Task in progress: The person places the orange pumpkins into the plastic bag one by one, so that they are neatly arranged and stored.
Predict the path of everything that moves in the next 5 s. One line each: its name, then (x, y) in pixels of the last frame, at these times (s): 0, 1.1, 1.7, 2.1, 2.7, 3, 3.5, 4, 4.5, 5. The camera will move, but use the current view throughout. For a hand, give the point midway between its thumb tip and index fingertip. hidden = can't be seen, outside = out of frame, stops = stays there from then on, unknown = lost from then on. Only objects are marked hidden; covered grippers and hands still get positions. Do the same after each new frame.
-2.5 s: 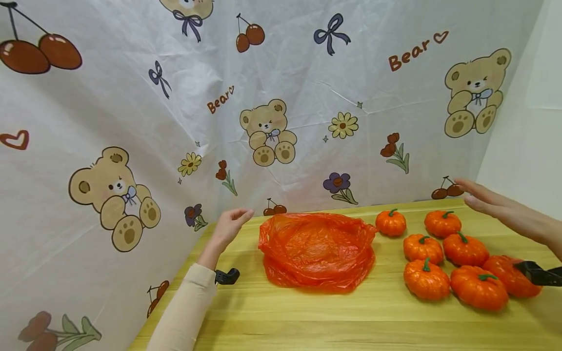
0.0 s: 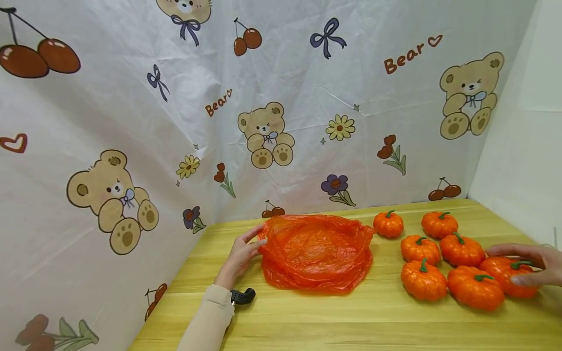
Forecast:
orange toy pumpkin: (509, 277) (510, 273) (493, 252) (474, 237) (435, 226) (420, 220) (393, 215) (365, 211) (343, 208) (318, 209)
right hand: (503, 262) (506, 262) (490, 243) (471, 231) (435, 221) (419, 217) (392, 212) (365, 211) (343, 209) (320, 208)

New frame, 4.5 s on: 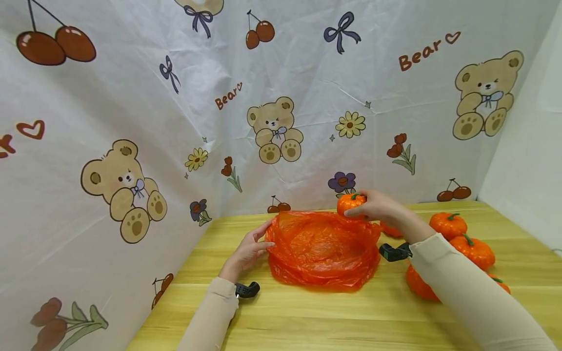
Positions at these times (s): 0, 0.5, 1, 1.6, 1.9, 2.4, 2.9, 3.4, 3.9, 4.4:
orange toy pumpkin: (352, 206) (326, 206) (302, 215) (292, 220) (292, 222) (292, 223) (292, 224) (294, 228) stops
right hand: (352, 207) (328, 205) (305, 217) (296, 222) (297, 223) (301, 225) (299, 228) (300, 223) (307, 217) (309, 215)

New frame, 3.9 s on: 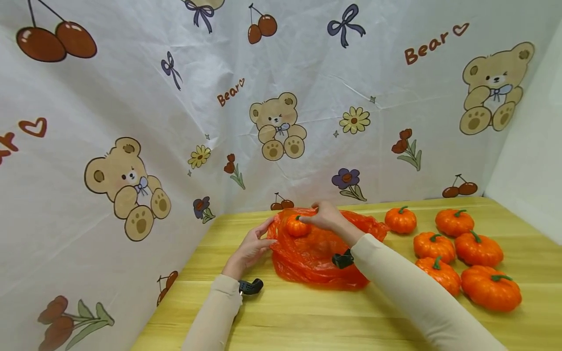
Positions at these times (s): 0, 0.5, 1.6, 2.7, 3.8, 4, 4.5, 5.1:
right hand: (310, 214) (313, 212) (340, 228) (419, 253) (479, 266) (482, 268) (486, 279) (492, 282)

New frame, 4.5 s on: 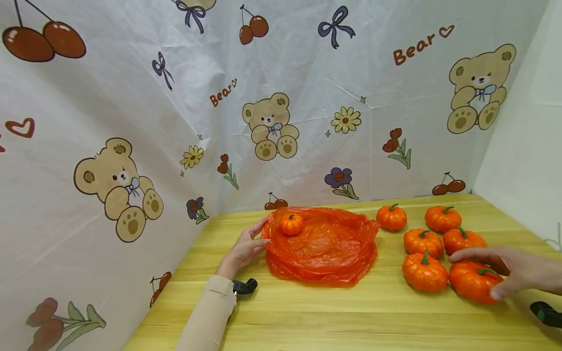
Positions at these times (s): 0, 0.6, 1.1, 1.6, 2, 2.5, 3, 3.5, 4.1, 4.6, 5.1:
orange toy pumpkin: (477, 282) (478, 282) (477, 275) (461, 256) (450, 247) (433, 236) (407, 224) (366, 211) (338, 203) (326, 204) (318, 213)
right hand: (473, 273) (478, 275) (479, 267) (464, 249) (452, 241) (436, 229) (408, 219) (366, 211) (339, 205) (329, 203) (319, 215)

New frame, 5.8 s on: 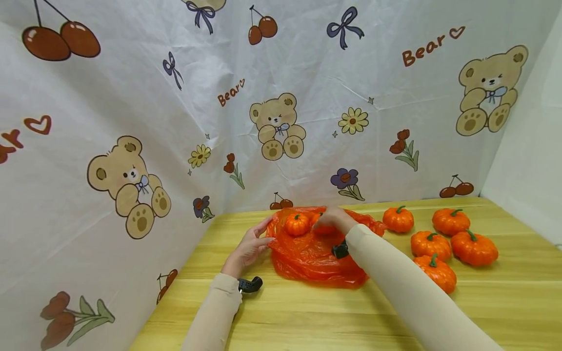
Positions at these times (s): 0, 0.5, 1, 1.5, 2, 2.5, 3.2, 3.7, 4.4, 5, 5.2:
orange toy pumpkin: (436, 274) (436, 274) (436, 274) (436, 274) (436, 274) (436, 274) (436, 274) (436, 274) (436, 274) (451, 287) (449, 287)
right hand: (324, 223) (326, 223) (323, 220) (327, 211) (334, 213) (349, 222) (385, 243) (409, 250) (425, 259) (438, 275) (439, 277)

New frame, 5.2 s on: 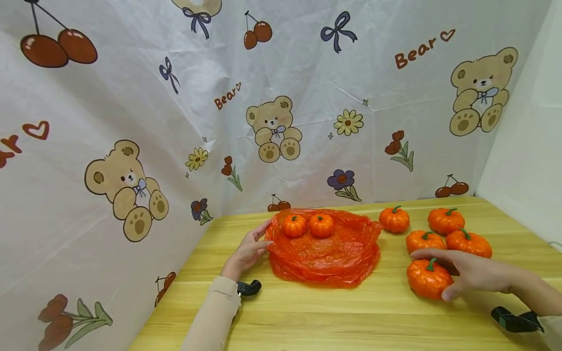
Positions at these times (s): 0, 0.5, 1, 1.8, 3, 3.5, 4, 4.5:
orange toy pumpkin: (429, 279) (430, 280) (420, 265) (395, 240) (355, 217) (345, 217) (344, 223) (345, 226)
right hand: (434, 275) (437, 280) (427, 261) (398, 240) (358, 222) (350, 222) stops

